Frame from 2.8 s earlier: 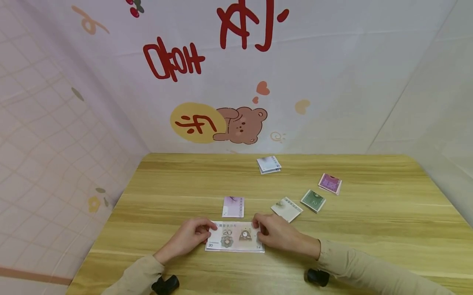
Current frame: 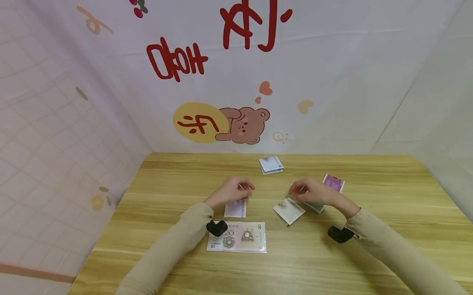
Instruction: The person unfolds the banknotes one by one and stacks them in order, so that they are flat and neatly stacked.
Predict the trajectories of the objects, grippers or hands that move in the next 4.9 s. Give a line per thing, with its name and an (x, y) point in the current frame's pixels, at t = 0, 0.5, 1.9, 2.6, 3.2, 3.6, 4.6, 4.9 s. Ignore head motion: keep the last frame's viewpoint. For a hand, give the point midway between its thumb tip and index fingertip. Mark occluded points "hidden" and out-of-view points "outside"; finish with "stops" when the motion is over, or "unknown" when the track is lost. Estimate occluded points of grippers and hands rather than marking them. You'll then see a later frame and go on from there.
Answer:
blue 10 play banknote: (271, 165) (271, 165) (268, 173) (270, 177) (272, 177) (273, 179) (268, 181) (265, 182)
left hand: (253, 192) (260, 184) (261, 168) (264, 173) (264, 177) (267, 183) (264, 176) (256, 175)
right hand: (294, 197) (287, 178) (278, 173) (280, 172) (283, 175) (281, 174) (277, 177) (279, 179)

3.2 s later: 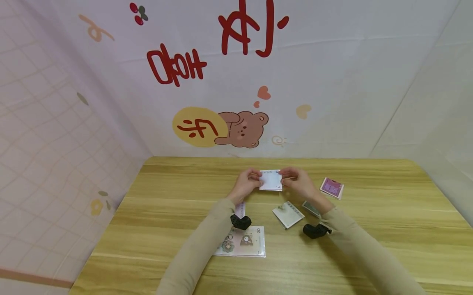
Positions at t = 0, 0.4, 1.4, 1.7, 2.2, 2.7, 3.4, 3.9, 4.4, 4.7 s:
blue 10 play banknote: (271, 180) (271, 182) (266, 184) (263, 185) (262, 186) (260, 186) (256, 193) (253, 199) (247, 207) (245, 212)
left hand: (263, 180) (266, 186) (263, 179) (255, 178) (247, 180) (242, 181) (236, 191) (232, 196) (227, 204) (225, 210)
right hand: (282, 178) (280, 177) (275, 180) (278, 182) (282, 183) (284, 183) (279, 190) (276, 195) (270, 201) (268, 208)

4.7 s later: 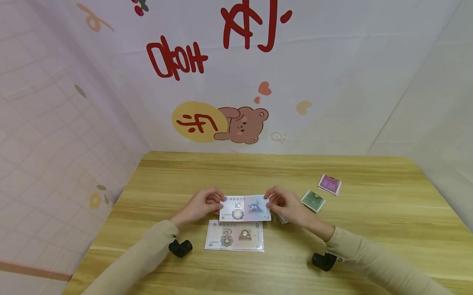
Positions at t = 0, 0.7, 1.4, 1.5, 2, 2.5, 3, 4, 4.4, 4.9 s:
blue 10 play banknote: (245, 208) (239, 221) (234, 234) stops
left hand: (224, 206) (218, 217) (213, 230) (213, 231) (214, 231) (215, 230) (215, 230) (223, 206) (227, 196) (231, 196)
right hand: (267, 203) (261, 219) (256, 229) (256, 230) (256, 232) (255, 231) (255, 232) (248, 216) (242, 209) (242, 211)

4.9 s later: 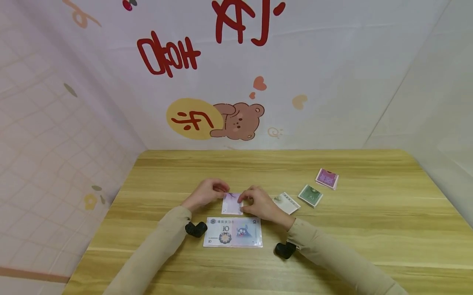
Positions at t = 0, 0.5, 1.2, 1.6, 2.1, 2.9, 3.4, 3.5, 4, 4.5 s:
purple 5 play banknote: (233, 204) (236, 202) (241, 187) (245, 187) (250, 187) (254, 192) stops
left hand: (228, 194) (232, 193) (235, 178) (239, 178) (243, 183) (254, 193) (250, 181) (247, 181) (239, 185) (236, 187)
right hand: (240, 208) (248, 204) (256, 198) (259, 189) (258, 189) (258, 187) (263, 185) (264, 186) (271, 190) (274, 190)

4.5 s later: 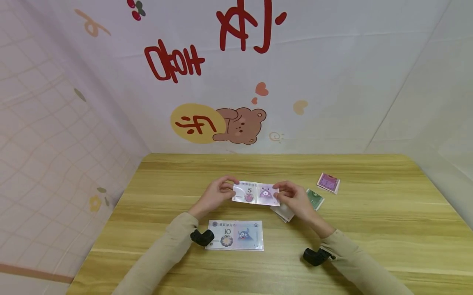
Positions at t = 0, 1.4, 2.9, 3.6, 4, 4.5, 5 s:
purple 5 play banknote: (256, 193) (234, 217) (230, 235) (243, 233) stops
left hand: (238, 189) (219, 216) (214, 233) (222, 220) (230, 212) (242, 209) (256, 207)
right hand: (275, 193) (258, 213) (254, 231) (257, 229) (266, 223) (282, 211) (295, 209)

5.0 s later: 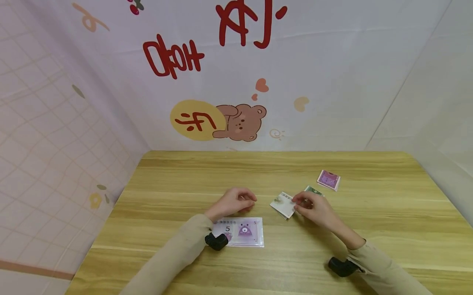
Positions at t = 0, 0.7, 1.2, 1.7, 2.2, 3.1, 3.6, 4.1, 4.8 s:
pale green 1 play banknote: (284, 205) (286, 205) (287, 208) (287, 205) (284, 195) (281, 192) (282, 191) (280, 188) (272, 190)
left hand: (256, 204) (273, 201) (280, 203) (280, 200) (277, 191) (282, 195) (282, 191) (272, 184) (251, 184)
right hand: (295, 206) (295, 209) (296, 210) (296, 210) (295, 199) (287, 188) (282, 190) (287, 188) (292, 188)

